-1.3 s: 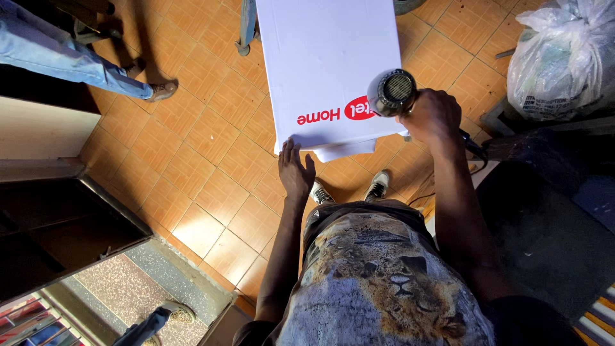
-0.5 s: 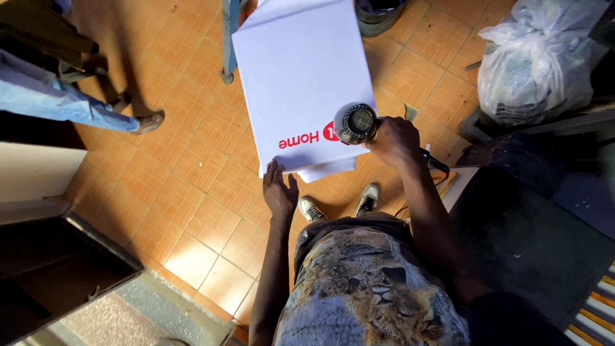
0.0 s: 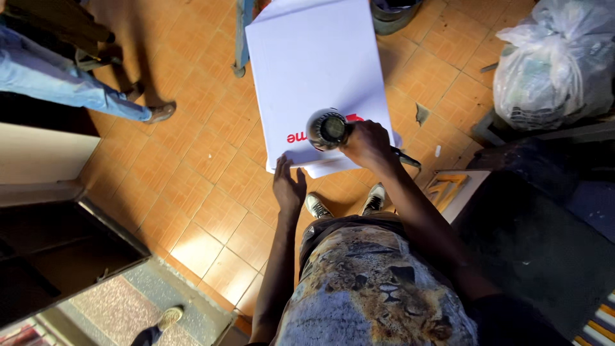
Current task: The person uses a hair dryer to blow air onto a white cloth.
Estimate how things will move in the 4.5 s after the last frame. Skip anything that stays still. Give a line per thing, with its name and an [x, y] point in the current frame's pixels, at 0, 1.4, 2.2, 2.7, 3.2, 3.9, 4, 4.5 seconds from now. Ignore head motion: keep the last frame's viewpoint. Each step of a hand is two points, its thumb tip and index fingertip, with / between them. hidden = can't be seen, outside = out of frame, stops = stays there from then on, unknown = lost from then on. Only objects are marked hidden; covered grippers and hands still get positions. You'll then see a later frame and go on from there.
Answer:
black hair dryer: [329, 130] [338, 133] [377, 137] [389, 139] [342, 137] [325, 127] [335, 123] [338, 126]
white T-shirt with red logo: [319, 88] [222, 90] [165, 30] [103, 320] stops
white T-shirt with red logo: hidden hidden [485, 25] [485, 25] [338, 77] [329, 87] stops
left hand: [299, 171]/[293, 161] [309, 154]/[324, 151] [330, 129]/[344, 128] [356, 126]/[372, 126] [320, 147]/[333, 148] [297, 167]/[288, 154] [294, 164]/[288, 153] [287, 149]/[283, 143]
right hand: [337, 143]/[345, 141] [337, 152]/[346, 142] [364, 153]/[377, 141] [396, 152]/[403, 161] [346, 152]/[358, 151] [335, 146]/[346, 140] [342, 142]/[354, 137] [344, 144]/[356, 140]

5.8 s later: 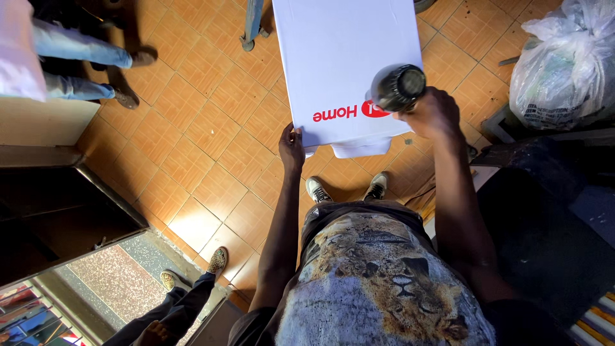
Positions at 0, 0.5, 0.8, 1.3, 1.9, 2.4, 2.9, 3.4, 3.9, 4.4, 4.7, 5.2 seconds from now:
black hair dryer: [398, 88] [394, 91] [417, 89] [380, 107] [385, 96] [332, 103] [376, 98] [313, 115] [387, 91] [395, 93] [424, 96] [325, 107]
left hand: [297, 129]/[294, 121] [296, 128]/[292, 121] [294, 129]/[291, 121] [294, 128]/[291, 120] [296, 129]/[293, 121] [302, 129]/[300, 120] [300, 130]/[295, 126] [286, 139]/[283, 127] [295, 139]/[293, 128] [302, 140]/[301, 129] [303, 139]/[303, 130] [284, 144]/[286, 135]
right hand: [401, 112]/[414, 107] [387, 116]/[406, 110] [424, 115]/[434, 111] [392, 125]/[398, 122] [391, 116]/[403, 113] [339, 123]/[349, 116] [385, 116]/[395, 115] [325, 126]/[335, 123] [394, 113]/[405, 110] [397, 114]/[408, 109] [426, 119]/[438, 117] [336, 121]/[344, 118]

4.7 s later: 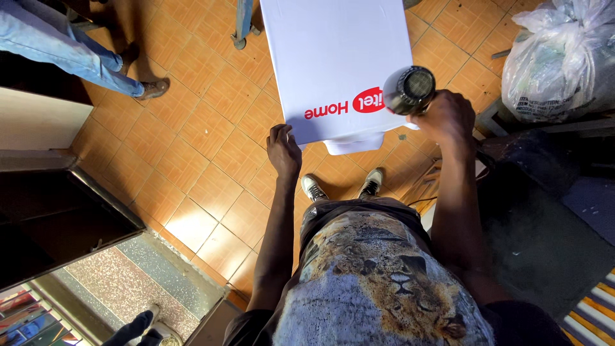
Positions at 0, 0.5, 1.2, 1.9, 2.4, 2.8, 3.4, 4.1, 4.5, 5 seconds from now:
black hair dryer: [409, 91] [311, 105] [370, 105] [293, 115] [330, 104] [342, 100] [375, 96] [336, 117] [351, 109] [350, 111]
white T-shirt with red logo: [337, 63] [337, 63] [337, 63] [337, 63] [337, 63] [337, 63] [337, 63] [337, 63] [337, 63] [273, 56]
left hand: [292, 138]/[292, 129] [274, 143]/[276, 134] [284, 137]/[273, 123] [274, 148]/[262, 134] [283, 136]/[269, 121] [332, 147]/[320, 125] [299, 143]/[301, 139] [308, 143]/[286, 127] [323, 144]/[316, 131] [298, 136]/[285, 122]
right hand: [412, 114]/[425, 112] [323, 119]/[330, 115] [373, 129]/[386, 123] [307, 127]/[314, 121] [338, 123]/[350, 119] [346, 119]/[360, 114] [379, 114]/[390, 111] [344, 131]/[353, 129] [357, 127]/[369, 123] [353, 130]/[370, 124]

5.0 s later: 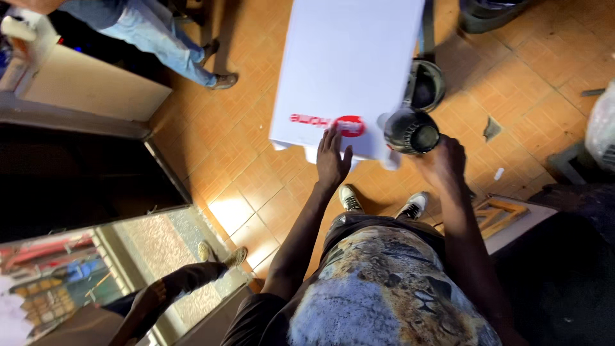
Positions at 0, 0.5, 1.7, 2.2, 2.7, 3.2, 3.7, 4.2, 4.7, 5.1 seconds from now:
black hair dryer: [410, 132] [411, 129] [426, 133] [390, 127] [384, 124] [372, 127] [372, 115] [382, 124] [374, 118] [444, 107]
white T-shirt with red logo: [346, 72] [283, 43] [144, 258] stops
white T-shirt with red logo: hidden outside outside [406, 76] [399, 81] stops
left hand: [351, 148]/[341, 132] [374, 148]/[379, 147] [382, 124]/[398, 131] [349, 151]/[340, 135] [334, 148]/[324, 135] [329, 148]/[325, 135] [333, 149]/[329, 138] [328, 149]/[328, 138] [329, 151]/[324, 141] [333, 153]/[331, 142]
right hand: [409, 152]/[429, 148] [396, 150]/[415, 130] [416, 152]/[433, 145] [393, 141]/[407, 141] [393, 141]/[403, 140] [377, 146]/[389, 142] [382, 130]/[393, 130] [387, 143]/[399, 142] [384, 133]/[395, 134] [449, 130]/[461, 128]

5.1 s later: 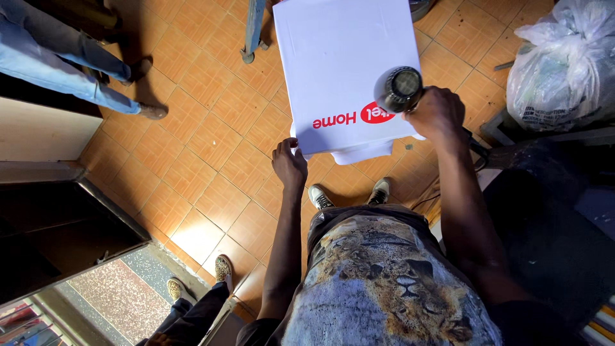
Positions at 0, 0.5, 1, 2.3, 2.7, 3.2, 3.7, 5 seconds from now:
black hair dryer: [399, 90] [380, 106] [415, 89] [328, 113] [367, 103] [379, 109] [422, 103] [355, 111]
left hand: [299, 153]/[296, 142] [300, 154]/[299, 144] [310, 151]/[306, 140] [307, 158]/[306, 150] [311, 156]/[309, 147] [311, 157]/[308, 148] [308, 154]/[306, 149] [314, 149]/[307, 138]
right hand: [408, 111]/[417, 108] [389, 126]/[400, 123] [420, 111]/[430, 108] [340, 129]/[349, 123] [378, 120]/[387, 117] [388, 126]/[399, 121] [429, 125]/[440, 121] [365, 130]/[372, 124]

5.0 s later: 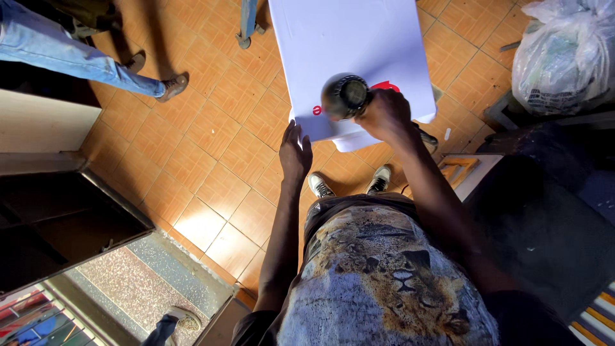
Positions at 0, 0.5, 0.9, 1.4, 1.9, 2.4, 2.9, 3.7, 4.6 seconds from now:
black hair dryer: [346, 97] [371, 89] [409, 81] [341, 116] [350, 129] [378, 123] [399, 94] [340, 94] [326, 105]
white T-shirt with red logo: [350, 60] [350, 60] [336, 59] [253, 61] [175, 15] outside outside hidden hidden
white T-shirt with red logo: hidden hidden hidden hidden outside outside [409, 33] [357, 54] [357, 54]
left hand: [307, 137]/[300, 126] [306, 133]/[291, 119] [382, 152]/[370, 122] [330, 142]/[335, 145] [316, 116]/[333, 112] [338, 112]/[354, 109] [346, 133]/[338, 119] [302, 137]/[301, 133] [310, 140]/[308, 134]
right hand: [356, 116]/[365, 110] [381, 111]/[391, 106] [412, 105]/[427, 100] [348, 132]/[360, 131] [357, 143]/[363, 143] [375, 132]/[388, 127] [398, 116]/[415, 114] [351, 111]/[359, 109] [336, 120]/[348, 116]

